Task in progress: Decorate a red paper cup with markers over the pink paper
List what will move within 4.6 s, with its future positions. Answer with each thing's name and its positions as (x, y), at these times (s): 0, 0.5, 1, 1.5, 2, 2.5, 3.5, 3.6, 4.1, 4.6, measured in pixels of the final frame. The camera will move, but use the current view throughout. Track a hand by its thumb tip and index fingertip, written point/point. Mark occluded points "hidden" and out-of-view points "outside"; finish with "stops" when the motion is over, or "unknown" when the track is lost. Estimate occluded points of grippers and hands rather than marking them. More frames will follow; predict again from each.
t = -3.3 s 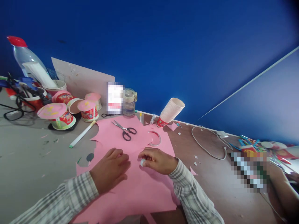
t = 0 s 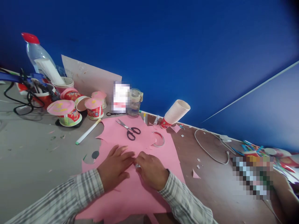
small white glue piece: (138, 166) (138, 174) (146, 162) (137, 164) (141, 183) (140, 170) (140, 162) (141, 162) (137, 165) (144, 173)
right hand: (136, 167)/(135, 165) (139, 175)/(136, 176) (145, 162)/(141, 161) (138, 166)/(134, 166) (142, 179)/(137, 183) (140, 170)/(136, 173) (142, 162)/(137, 162) (141, 163)/(136, 164) (139, 164)/(134, 167) (143, 173)/(137, 176)

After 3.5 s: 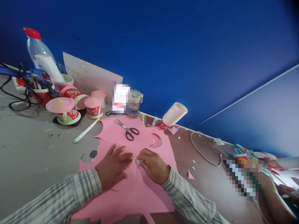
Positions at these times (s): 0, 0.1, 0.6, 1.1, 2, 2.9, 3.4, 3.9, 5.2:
small white glue piece: (139, 162) (139, 162) (136, 165) (144, 173) (137, 161) (140, 163) (153, 158) (146, 155) (150, 151)
left hand: (128, 175)/(136, 160) (128, 175)/(136, 161) (127, 174)/(136, 160) (128, 176)/(136, 160) (128, 176)/(136, 158) (128, 176)/(136, 159) (126, 175)/(136, 158) (128, 171)/(134, 155) (123, 160)/(124, 162)
right hand: (141, 162)/(137, 162) (140, 163)/(135, 164) (138, 164)/(133, 166) (142, 173)/(137, 175) (139, 161)/(134, 162) (140, 163)/(136, 165) (154, 160)/(152, 155) (148, 157)/(146, 155) (140, 158)/(136, 160)

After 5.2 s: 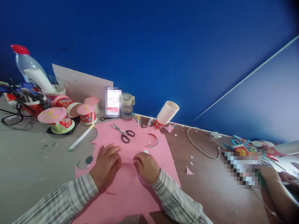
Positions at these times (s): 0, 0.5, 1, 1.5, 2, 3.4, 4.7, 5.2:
round pink paper cutout: (128, 170) (126, 164) (127, 157) (125, 156) (126, 158) (128, 168) (121, 163) (120, 164)
left hand: (120, 164)/(120, 165) (119, 156)/(118, 157) (121, 157)/(115, 163) (121, 154)/(120, 153) (123, 160)/(120, 164) (120, 163)/(124, 162) (117, 151)/(113, 158) (117, 150)/(114, 158)
right hand: (136, 160)/(132, 162) (137, 158)/(135, 162) (140, 154)/(135, 153) (134, 156)/(132, 157) (134, 154)/(134, 156) (134, 160)/(134, 151) (132, 159)/(130, 151) (126, 177)/(133, 152)

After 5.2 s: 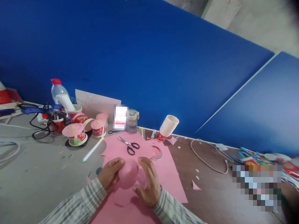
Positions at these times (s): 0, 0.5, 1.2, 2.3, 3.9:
round pink paper cutout: (128, 174) (142, 179) (165, 172) (157, 159) (162, 169)
left hand: (126, 161)/(122, 168) (132, 169)/(132, 173) (117, 154)/(120, 163) (122, 141)/(129, 137) (125, 134)/(124, 140)
right hand: (133, 187)/(140, 162) (131, 189)/(136, 167) (155, 160)/(140, 164) (153, 160)/(138, 164) (151, 163)/(138, 166)

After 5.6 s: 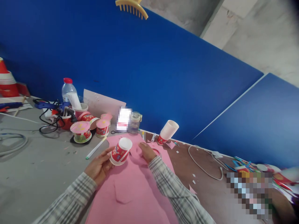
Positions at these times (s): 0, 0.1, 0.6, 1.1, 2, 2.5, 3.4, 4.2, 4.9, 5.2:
red paper cup: (121, 152) (122, 153) (131, 160) (127, 172) (125, 175) (126, 175) (124, 174) (125, 177) stops
white marker with green end: (96, 148) (96, 148) (96, 148) (96, 148) (96, 148) (96, 148) (95, 136) (93, 145) (110, 150) (123, 147)
left hand: (111, 153)/(114, 147) (113, 154)/(115, 148) (121, 163)/(124, 155) (129, 186)/(128, 155) (129, 186)/(130, 164) (129, 189)/(132, 168) (126, 184)/(129, 161) (92, 144)/(99, 143) (114, 152)/(117, 149) (124, 163)/(123, 143)

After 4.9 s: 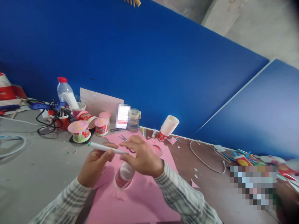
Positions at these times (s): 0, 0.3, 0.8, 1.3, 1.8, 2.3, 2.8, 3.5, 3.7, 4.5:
red paper cup: (124, 176) (124, 176) (129, 172) (132, 171) (132, 168) (133, 171) (133, 172) (132, 170) stops
white marker with green end: (107, 149) (121, 145) (155, 179) (145, 181) (140, 183) (154, 185) (151, 185) (150, 189) (147, 192) (138, 198)
left hand: (112, 150)/(116, 147) (122, 162)/(120, 141) (130, 176)/(130, 155) (129, 165)/(133, 155) (133, 174)/(135, 160) (135, 176)/(136, 159) (135, 179)/(137, 159) (132, 173)/(135, 159) (133, 174)/(136, 162) (131, 173)/(135, 163)
right hand: (121, 152)/(119, 146) (130, 149)/(128, 150) (145, 173)/(147, 159) (137, 175)/(143, 161) (133, 179)/(137, 166) (146, 182)/(143, 167) (141, 178)/(140, 172) (142, 190)/(138, 178) (139, 192)/(135, 181) (134, 207)/(128, 191)

